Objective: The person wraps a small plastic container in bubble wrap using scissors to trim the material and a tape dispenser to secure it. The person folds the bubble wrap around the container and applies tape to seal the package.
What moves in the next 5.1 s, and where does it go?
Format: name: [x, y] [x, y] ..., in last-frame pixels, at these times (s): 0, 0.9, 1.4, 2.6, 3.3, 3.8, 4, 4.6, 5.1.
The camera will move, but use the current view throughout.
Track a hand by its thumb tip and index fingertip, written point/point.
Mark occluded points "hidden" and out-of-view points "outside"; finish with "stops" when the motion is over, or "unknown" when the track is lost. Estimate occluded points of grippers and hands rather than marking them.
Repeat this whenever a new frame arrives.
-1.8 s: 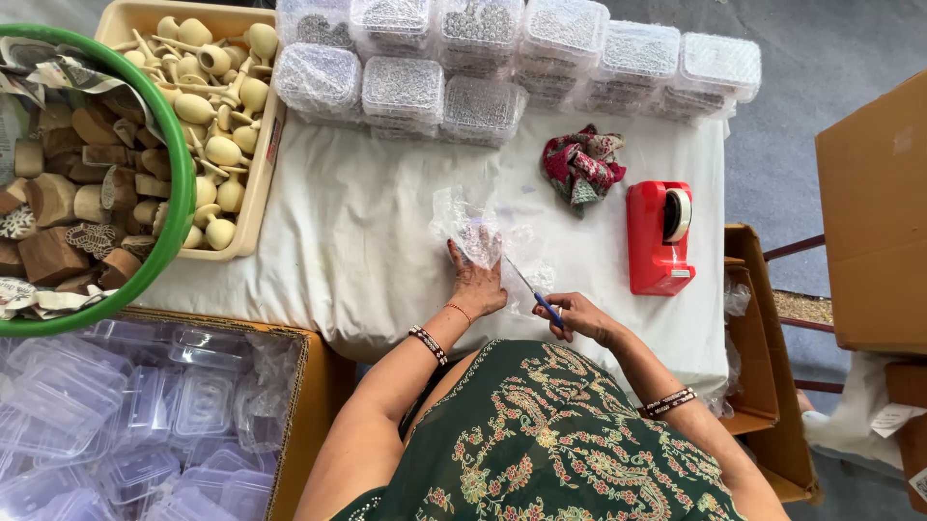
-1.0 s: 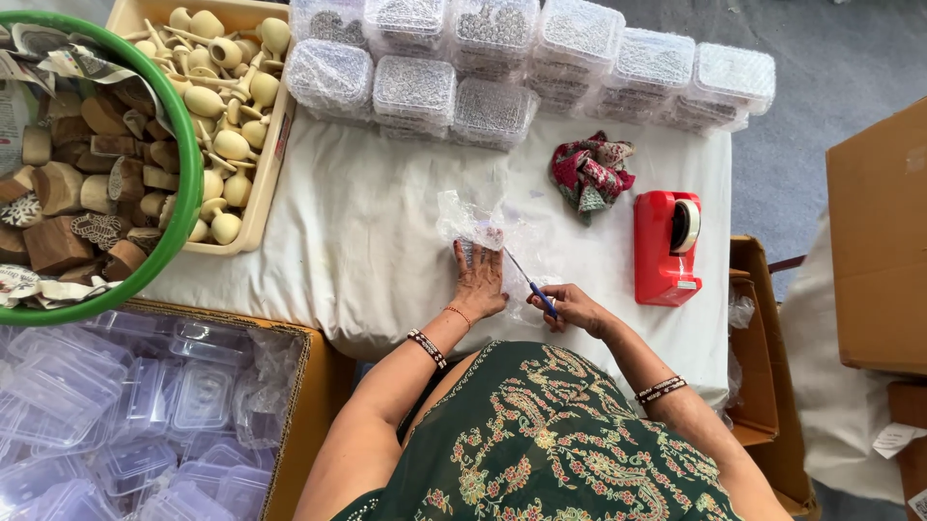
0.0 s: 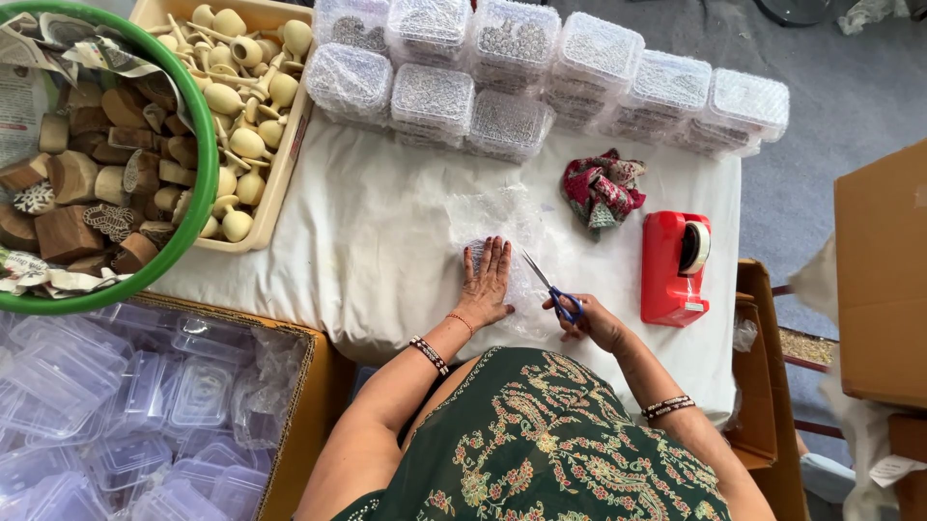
blue-handled scissors: [553, 291] [527, 271] [517, 251] [521, 215] [512, 248] [497, 218] [503, 196] [588, 223] [607, 273]
right hand: [561, 297]/[544, 307] [532, 284]/[525, 289] [528, 269]/[519, 272] [549, 234]/[534, 247] [541, 259]/[527, 272] [517, 244]/[509, 244] [520, 227]/[514, 229] [585, 257]/[604, 245] [554, 269]/[556, 252]

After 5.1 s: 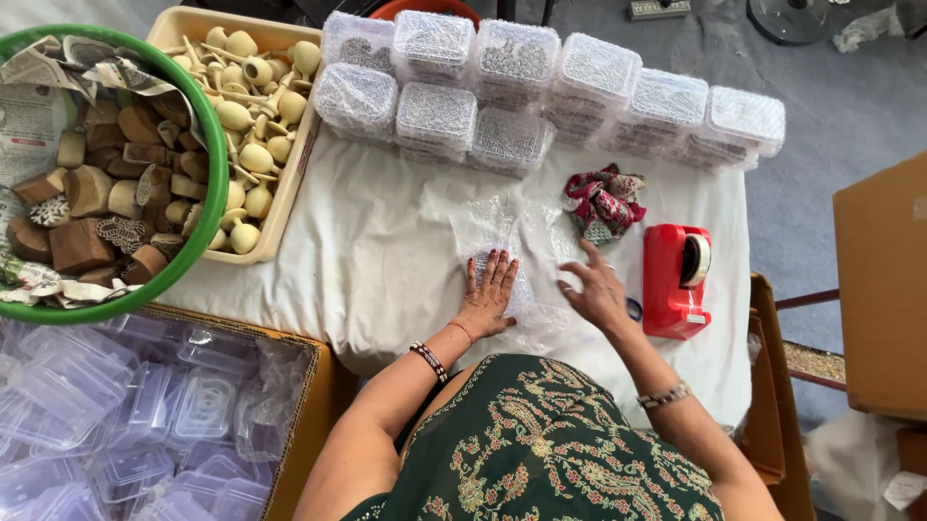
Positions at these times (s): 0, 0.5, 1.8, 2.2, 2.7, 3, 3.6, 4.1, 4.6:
left hand: [516, 322]/[512, 260] [516, 323]/[513, 260] [508, 285]/[507, 254] [510, 298]/[517, 269] [512, 295]/[519, 258] [513, 292]/[513, 261] stops
right hand: [559, 285]/[561, 268] [591, 291]/[603, 289] [529, 305]/[532, 273] [545, 280]/[541, 275] [519, 296]/[516, 288] [526, 301]/[517, 286] [513, 282]/[523, 267] [514, 290]/[528, 274] [556, 273]/[555, 271]

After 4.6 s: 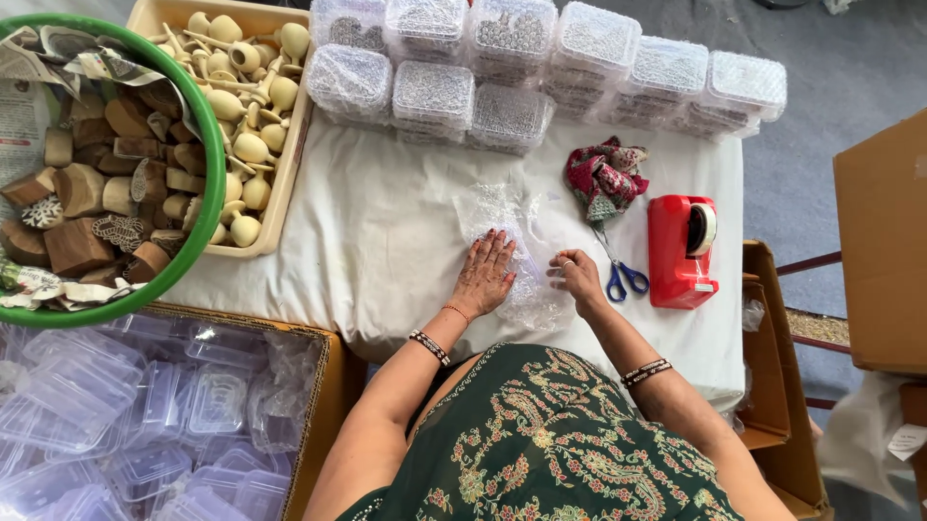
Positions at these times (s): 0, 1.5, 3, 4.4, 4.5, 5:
bubble wrap sheet: [511, 255] [506, 264] [491, 264] [475, 256] [471, 257] [463, 254]
left hand: [512, 273]/[511, 239] [484, 269]/[465, 265] [515, 307]/[525, 273] [488, 266]/[481, 263] [490, 260]/[483, 260] [496, 290]/[498, 293]
right hand: [558, 257]/[556, 255] [547, 278]/[556, 272] [564, 276]/[564, 278] [555, 286]/[552, 274] [599, 273]/[598, 263] [612, 289]/[619, 275]

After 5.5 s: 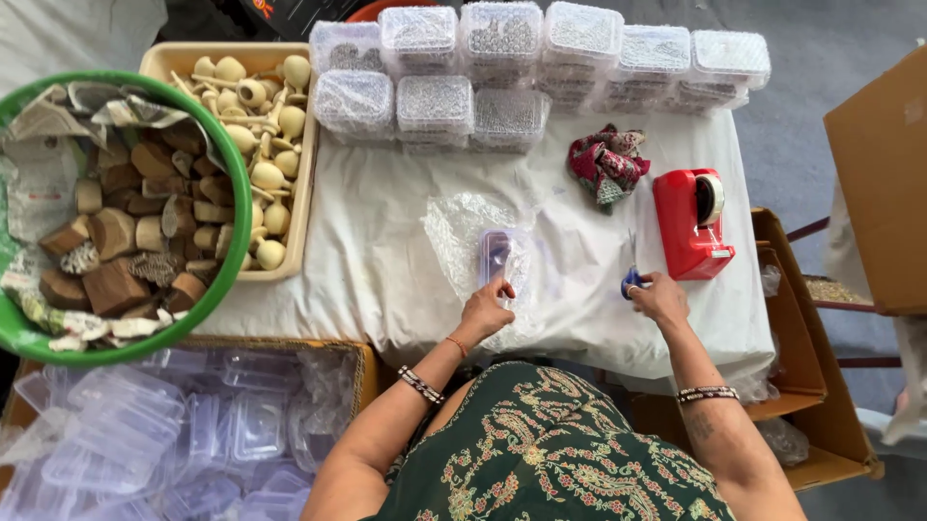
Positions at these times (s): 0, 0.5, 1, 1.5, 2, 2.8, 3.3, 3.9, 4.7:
blue-handled scissors: [633, 269] [586, 354] [560, 382] [529, 377] [517, 351] [508, 347] [516, 334] [523, 322] [531, 301]
bubble wrap sheet: [485, 260] [482, 270] [481, 275] [479, 279] [469, 282] [477, 284] [477, 279] stops
narrow bubble wrap strip: hidden hidden hidden hidden hidden hidden hidden [527, 256] [511, 277]
left hand: [507, 314]/[506, 301] [513, 342]/[508, 310] [508, 343]/[489, 315] [504, 346]/[485, 313] [500, 355]/[496, 325] [487, 354]/[490, 329] [485, 359]/[489, 337] [509, 294]/[500, 296] [509, 296]/[506, 307]
right hand: [626, 290]/[641, 280] [599, 358]/[568, 361] [567, 378]/[551, 398] [537, 379]/[521, 385] [534, 349]/[508, 362] [522, 343]/[503, 354] [527, 336]/[506, 340] [533, 327]/[512, 337] [539, 300]/[518, 314]

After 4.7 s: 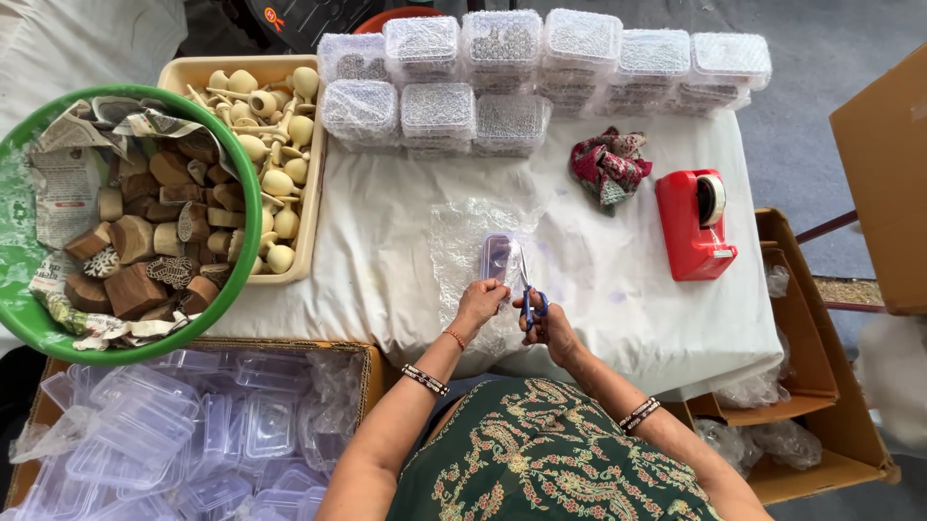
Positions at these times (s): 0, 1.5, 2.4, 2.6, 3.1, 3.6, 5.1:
blue-handled scissors: [527, 289] [540, 267] [528, 252] [530, 243] [524, 232] [524, 237] [556, 215]
narrow bubble wrap strip: [510, 269] [514, 255] [510, 255] [509, 254] [508, 258] [506, 259] [478, 305]
left hand: [508, 288]/[505, 299] [512, 251]/[509, 262] [503, 253]/[511, 263] [502, 253]/[511, 264] [502, 260]/[512, 272] [496, 262]/[506, 271] [470, 335]/[469, 348]
right hand: [536, 290]/[516, 305] [540, 268]/[529, 283] [525, 259]/[515, 267] [530, 244]/[518, 259] [524, 233]/[516, 250] [532, 233]/[514, 255] [563, 214]/[547, 223]

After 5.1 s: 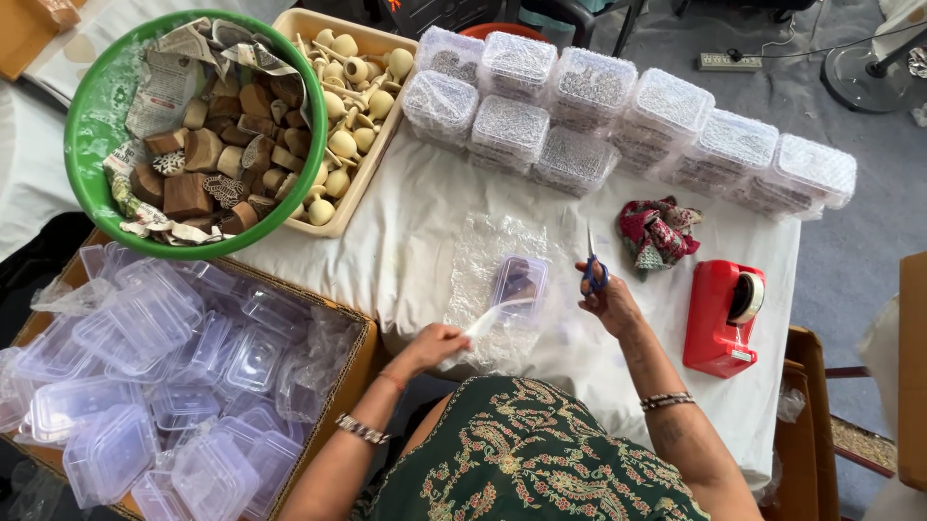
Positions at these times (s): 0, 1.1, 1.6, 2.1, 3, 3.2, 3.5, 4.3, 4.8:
blue-handled scissors: [592, 260] [654, 312] stops
small clear plastic container: [517, 288] [517, 288] [524, 279] stops
bubble wrap sheet: [497, 285] [510, 285] [524, 278] [526, 271] [529, 276] [529, 274] [520, 274] [514, 279] [515, 281]
left hand: [469, 344]/[464, 355] [481, 284]/[450, 262] [510, 287]/[515, 275] [534, 305]/[516, 273] [510, 284]/[531, 266] [514, 285]/[532, 269] [519, 288]/[526, 275] [481, 294]/[466, 266] [463, 287]/[455, 278]
right hand: [599, 262]/[581, 266] [555, 291]/[571, 290] [535, 293]/[533, 280] [538, 285]/[531, 275] [547, 297]/[558, 295] [560, 297]/[578, 268] [538, 291]/[532, 258] [539, 289]/[535, 265] [541, 293]/[535, 268]

